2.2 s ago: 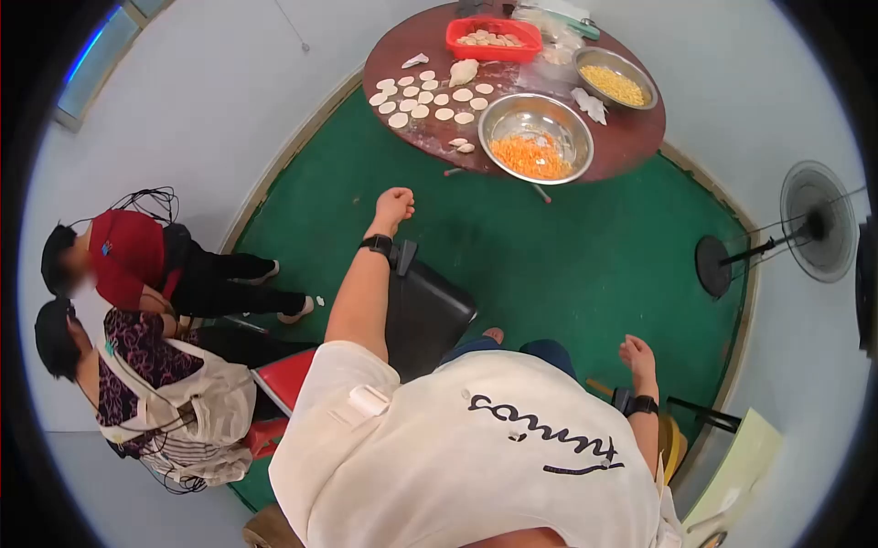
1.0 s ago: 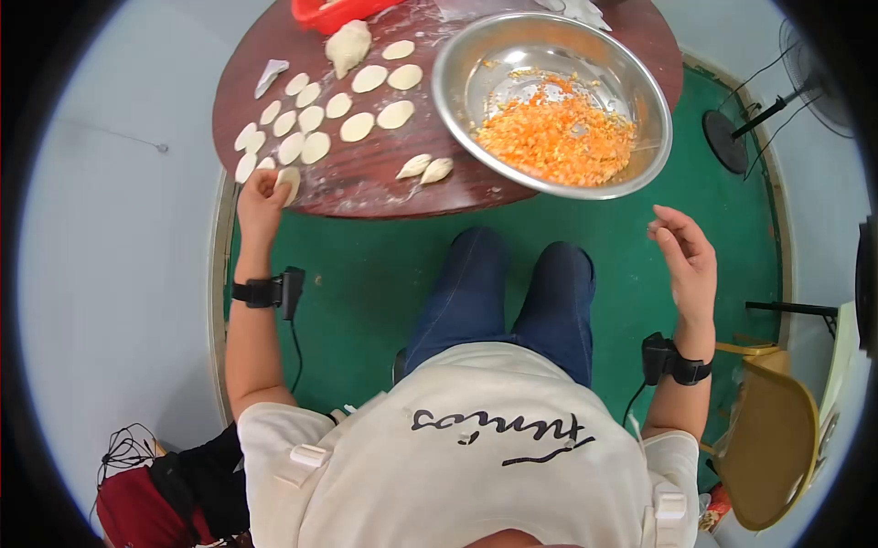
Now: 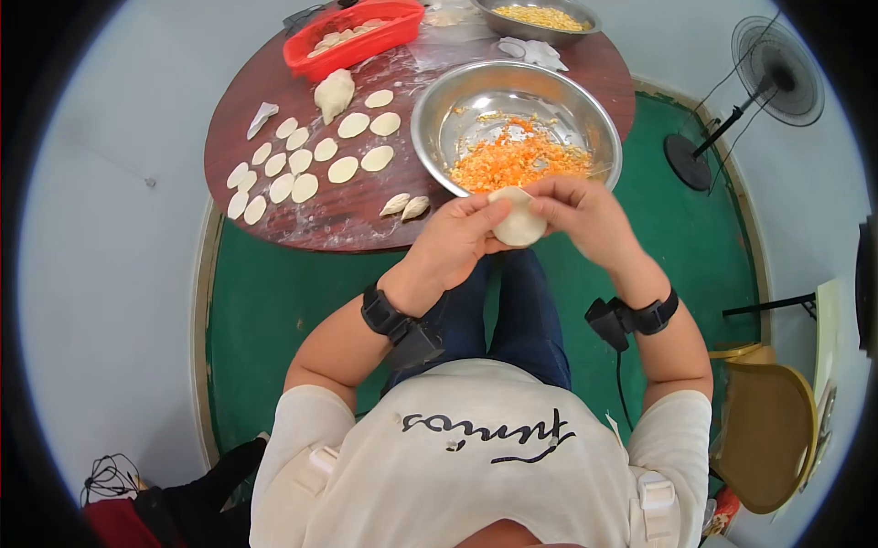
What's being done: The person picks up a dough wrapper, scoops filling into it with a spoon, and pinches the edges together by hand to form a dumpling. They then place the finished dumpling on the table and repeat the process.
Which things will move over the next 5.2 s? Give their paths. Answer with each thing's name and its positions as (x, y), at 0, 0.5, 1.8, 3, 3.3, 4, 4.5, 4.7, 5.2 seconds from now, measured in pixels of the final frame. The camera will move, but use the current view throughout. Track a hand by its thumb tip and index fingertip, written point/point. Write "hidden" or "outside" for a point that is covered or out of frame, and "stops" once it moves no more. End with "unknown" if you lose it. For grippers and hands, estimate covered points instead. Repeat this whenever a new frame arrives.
round dough wrapper: (517, 218) (494, 154) (513, 146) (518, 151) (533, 157) (572, 291) (538, 345) (527, 347) (511, 339)
clear plastic spoon: hidden (566, 172) (541, 142) (565, 152) (589, 173) hidden hidden hidden hidden
left hand: (504, 201)/(522, 198) (475, 148)/(489, 140) (486, 139)/(509, 134) (492, 144)/(510, 136) (507, 151)/(523, 140) (555, 266)/(574, 262) (529, 317)/(548, 314) (523, 323)/(540, 319) (520, 330)/(526, 323)
right hand: (533, 205)/(525, 198) (588, 169)/(593, 168) (573, 153)/(569, 143) (591, 153)/(593, 150) (583, 169)/(587, 163) (580, 302)/(591, 286) (547, 347)/(556, 333) (539, 346)/(546, 335) (526, 337)/(528, 331)

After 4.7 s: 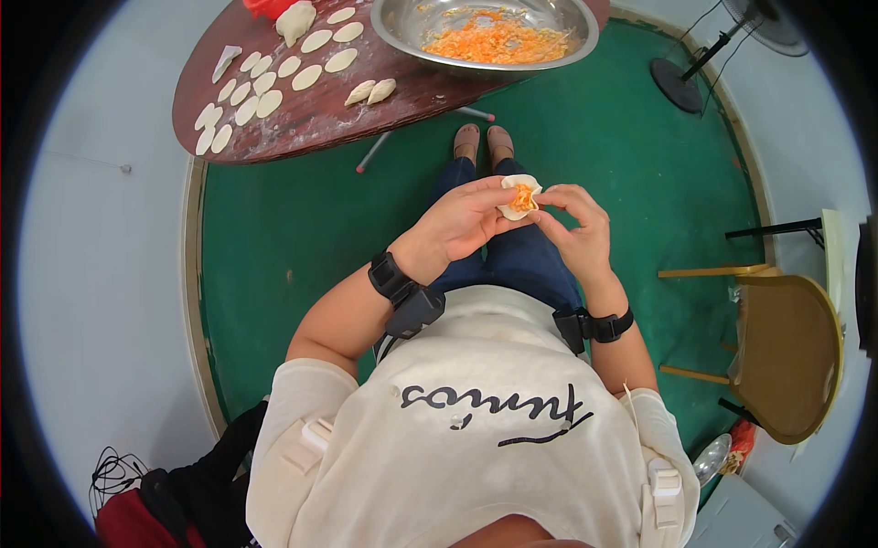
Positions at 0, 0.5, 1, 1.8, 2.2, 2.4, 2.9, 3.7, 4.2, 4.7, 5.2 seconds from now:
round dough wrapper: (519, 197) (502, 198) (499, 195) (487, 192) (483, 198) (483, 198) (484, 206) (449, 208) (440, 207) (449, 206) (462, 200)
left hand: (512, 185)/(532, 184) (510, 198)/(517, 193) (507, 197)/(509, 185) (494, 190)/(500, 189) (493, 194)/(497, 193) (492, 195)/(496, 193) (491, 202)/(496, 203) (450, 205)/(451, 200) (439, 207)/(441, 203) (453, 201)/(453, 197) (459, 188)/(467, 190)
right hand: (535, 214)/(541, 199) (519, 209)/(521, 203) (517, 204)/(520, 200) (507, 198)/(511, 193) (499, 207)/(503, 197) (499, 205)/(503, 197) (502, 209)/(503, 201) (443, 205)/(449, 201) (435, 205)/(442, 202) (448, 202)/(453, 201) (473, 198)/(475, 193)

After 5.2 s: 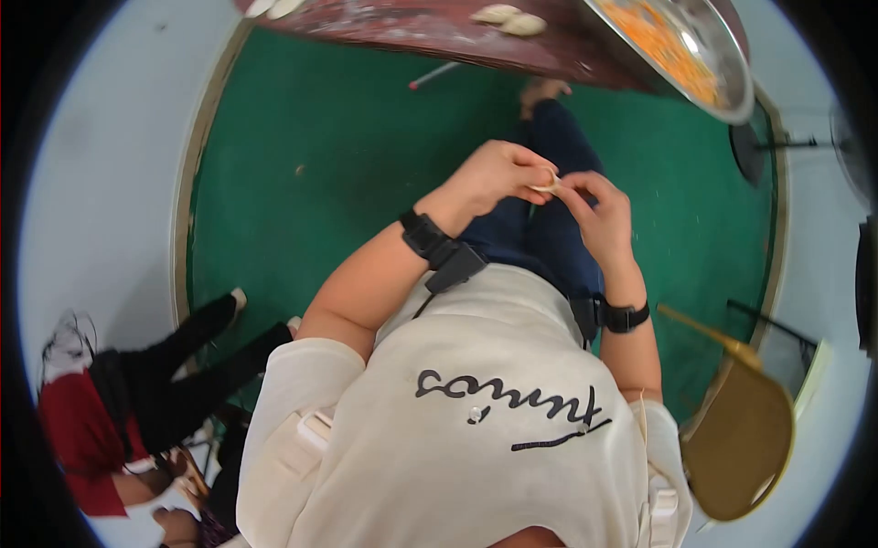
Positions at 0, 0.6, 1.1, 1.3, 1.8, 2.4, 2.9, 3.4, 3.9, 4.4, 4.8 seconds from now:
left hand: (553, 171)/(554, 172) (564, 183)/(562, 187) (550, 182)/(552, 185) (552, 182)/(555, 186) (550, 183)/(548, 182) (546, 182)/(542, 185) (546, 175)/(539, 182) (537, 172)/(535, 179) (549, 181)/(544, 183) (548, 190)/(547, 194) (546, 191)/(544, 193)

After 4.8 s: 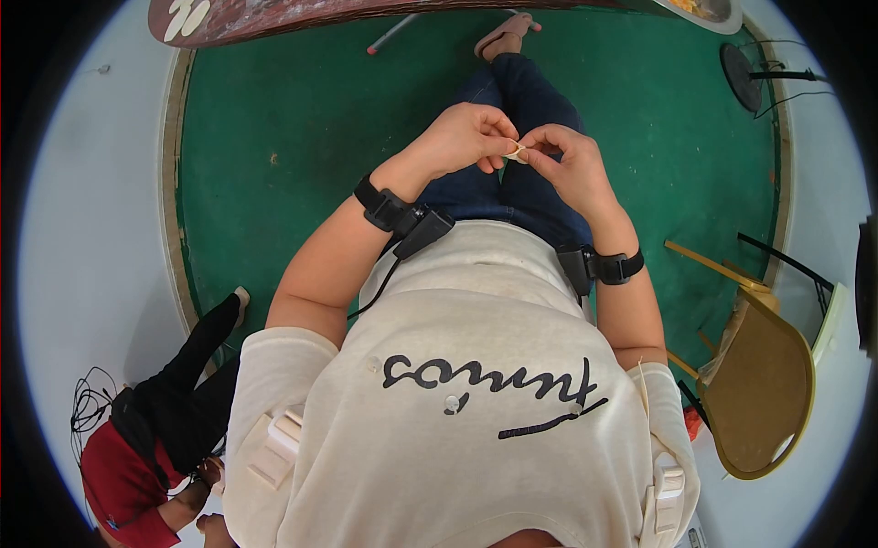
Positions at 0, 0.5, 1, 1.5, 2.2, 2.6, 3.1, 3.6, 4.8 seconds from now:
round dough wrapper: (516, 152) (516, 143) (520, 142) (519, 145) (519, 142) (525, 144) (523, 140) stops

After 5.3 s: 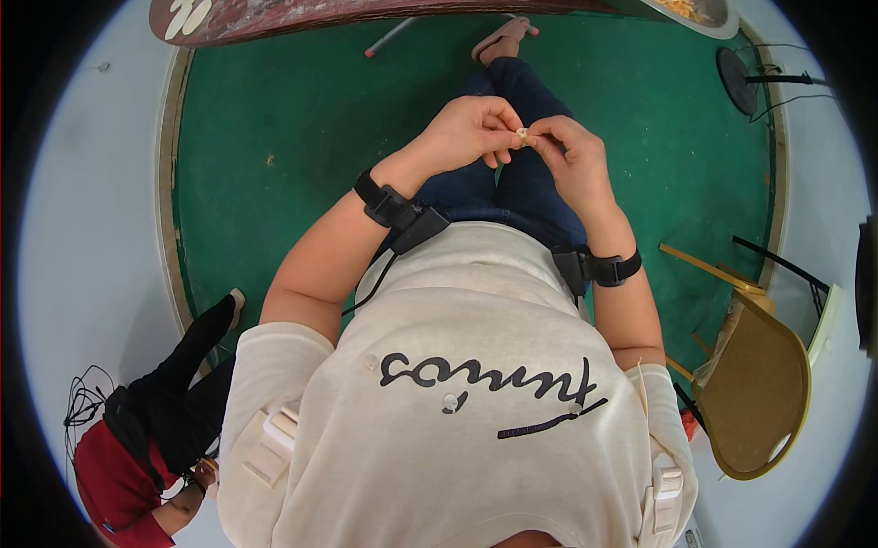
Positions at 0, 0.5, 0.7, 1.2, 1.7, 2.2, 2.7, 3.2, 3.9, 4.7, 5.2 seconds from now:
left hand: (519, 136)/(518, 137) (513, 129)/(510, 129) (515, 132)/(511, 133) (516, 130)/(514, 132) (521, 128)/(516, 127) (514, 119)/(513, 120) (509, 137)/(521, 124) (507, 127)/(520, 113) (508, 144)/(519, 127) (511, 141)/(521, 120) (502, 129)/(515, 112)
right hand: (533, 138)/(534, 129) (523, 134)/(524, 123) (526, 132)/(529, 128) (530, 131)/(527, 127) (541, 133)/(528, 124) (538, 155)/(543, 103) (540, 148)/(529, 120) (547, 148)/(531, 123) (530, 161)/(532, 135) (530, 157)/(537, 138) (529, 149)/(537, 135)

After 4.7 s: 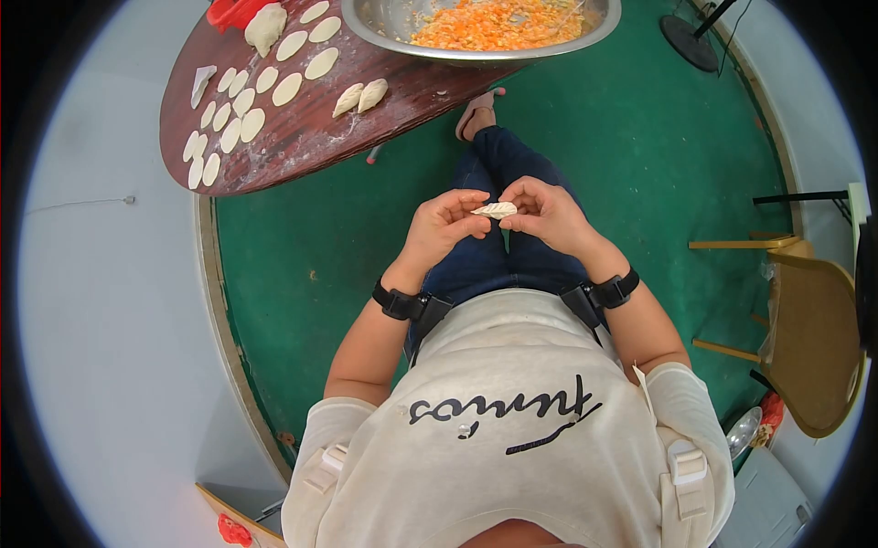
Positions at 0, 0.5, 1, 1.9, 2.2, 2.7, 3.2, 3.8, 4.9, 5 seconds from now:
round dough wrapper: (497, 210) (495, 204) (395, 108) stops
round dough wrapper: (287, 89) (287, 89) (287, 89) (287, 89) (287, 89) (275, 87) (473, 190) (492, 182) (503, 172) (503, 171)
left hand: (484, 216)/(486, 195) (472, 210)/(478, 191) (395, 193)/(401, 181) (312, 163)/(318, 149) (272, 90)/(273, 78) (269, 91)/(263, 90) (460, 180)/(465, 182) (468, 168)/(476, 164) (489, 169)/(498, 168) (488, 167)/(501, 165)
right hand: (503, 223)/(505, 205) (501, 217)/(504, 202) (399, 119)/(404, 100) (394, 114)/(391, 85) (459, 135)/(454, 121) (546, 151)/(541, 136) (481, 185)/(476, 184) (502, 170)/(494, 171) (514, 165)/(510, 162) (513, 166)/(510, 161)

